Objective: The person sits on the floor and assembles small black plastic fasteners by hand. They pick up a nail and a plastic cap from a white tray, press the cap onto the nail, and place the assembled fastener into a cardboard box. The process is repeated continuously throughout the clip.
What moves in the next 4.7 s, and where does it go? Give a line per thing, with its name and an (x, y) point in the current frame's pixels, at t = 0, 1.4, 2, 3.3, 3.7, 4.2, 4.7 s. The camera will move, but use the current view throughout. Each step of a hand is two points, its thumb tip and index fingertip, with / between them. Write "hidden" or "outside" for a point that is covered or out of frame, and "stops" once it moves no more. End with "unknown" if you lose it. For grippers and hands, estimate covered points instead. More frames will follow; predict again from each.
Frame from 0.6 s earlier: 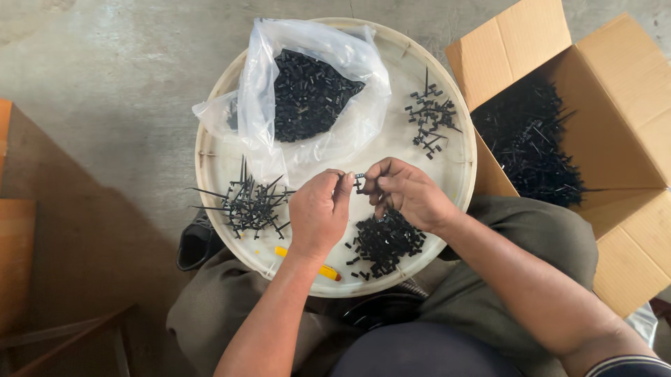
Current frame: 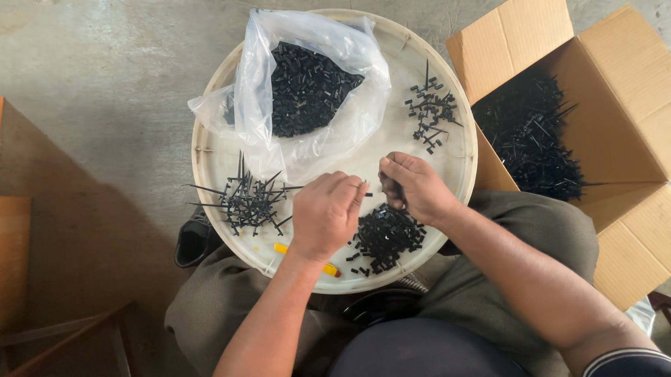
black plastic sprue with small caps: (364, 192) (250, 177) hidden hidden hidden hidden hidden
black plastic sprue with small caps: (429, 136) (421, 127) (352, 202) (352, 180) (344, 195) (346, 181) (366, 195)
left hand: (367, 185)/(359, 186) (275, 167)/(247, 157) (362, 209)/(354, 194) (349, 177)/(343, 177) (340, 172)/(337, 190) (345, 171)/(332, 189) (366, 190)/(352, 198)
right hand: (381, 160)/(383, 174) (428, 130)/(436, 119) (367, 199)/(366, 194) (383, 170)/(373, 175) (360, 198)/(369, 196) (378, 179)/(369, 176) (366, 178)/(370, 192)

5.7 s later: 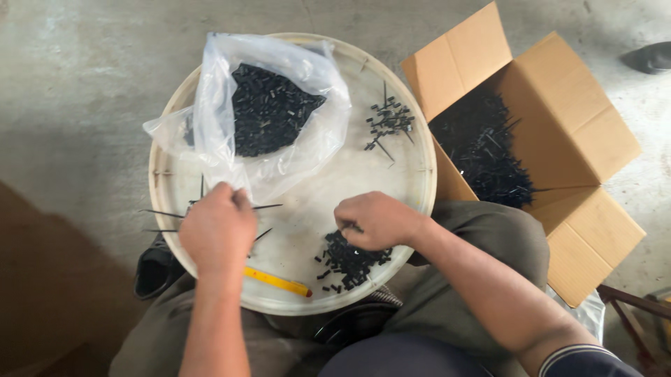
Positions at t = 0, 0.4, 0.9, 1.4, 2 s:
black plastic sprue with small caps: (377, 142) (377, 142) (329, 201) (329, 210) (362, 205)
left hand: (243, 194)/(232, 206) (233, 192)/(202, 179) (311, 223)/(312, 190) (326, 220)/(328, 207) (355, 221)/(347, 222)
right hand: (344, 234)/(346, 230) (368, 177)/(374, 152) (342, 228)/(333, 205) (340, 209)/(333, 194) (365, 187)/(366, 193)

